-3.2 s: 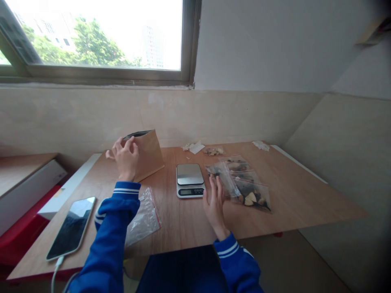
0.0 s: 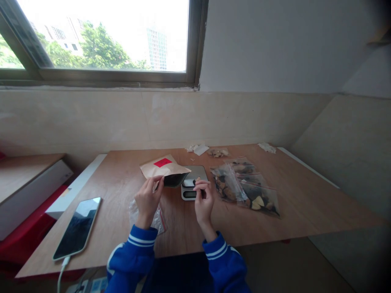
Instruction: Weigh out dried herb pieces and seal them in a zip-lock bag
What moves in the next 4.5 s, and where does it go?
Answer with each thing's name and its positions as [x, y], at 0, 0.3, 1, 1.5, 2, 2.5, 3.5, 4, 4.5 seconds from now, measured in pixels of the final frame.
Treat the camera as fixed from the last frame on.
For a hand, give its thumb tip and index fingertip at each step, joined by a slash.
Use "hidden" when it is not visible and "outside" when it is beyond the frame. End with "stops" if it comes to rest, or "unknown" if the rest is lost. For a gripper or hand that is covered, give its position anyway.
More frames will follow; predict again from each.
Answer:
brown paper pouch with red label: [164, 169] [164, 168] [163, 170] [164, 170] [164, 178] [163, 178] [166, 175] stops
bunch of dark brown dried herb pieces: [199, 184] [199, 175] [195, 174] stops
pale dried herb slice: hidden hidden hidden hidden hidden hidden [180, 189] [205, 176] [199, 171]
left hand: [162, 180]/[161, 179] [161, 177]/[160, 176] [158, 180]/[157, 179] [160, 184]/[159, 182] [160, 198]/[160, 194] [158, 196]/[158, 192] [162, 189]/[160, 186] [159, 186]/[157, 184] [158, 187]/[157, 184]
right hand: [199, 186]/[194, 191] [198, 173]/[193, 174] [196, 179]/[196, 168] [180, 193]/[169, 188] unknown

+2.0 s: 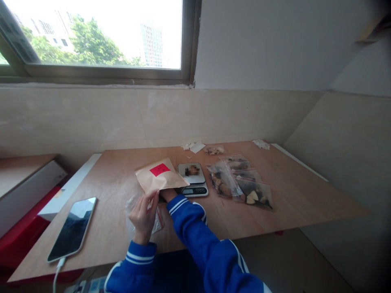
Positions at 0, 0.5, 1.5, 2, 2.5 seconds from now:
pale dried herb slice: hidden hidden [176, 186] [201, 173] [195, 168]
left hand: [156, 195]/[156, 192] [155, 193]/[154, 190] [158, 187]/[157, 184] [155, 184]/[153, 182] [155, 185]/[153, 182]

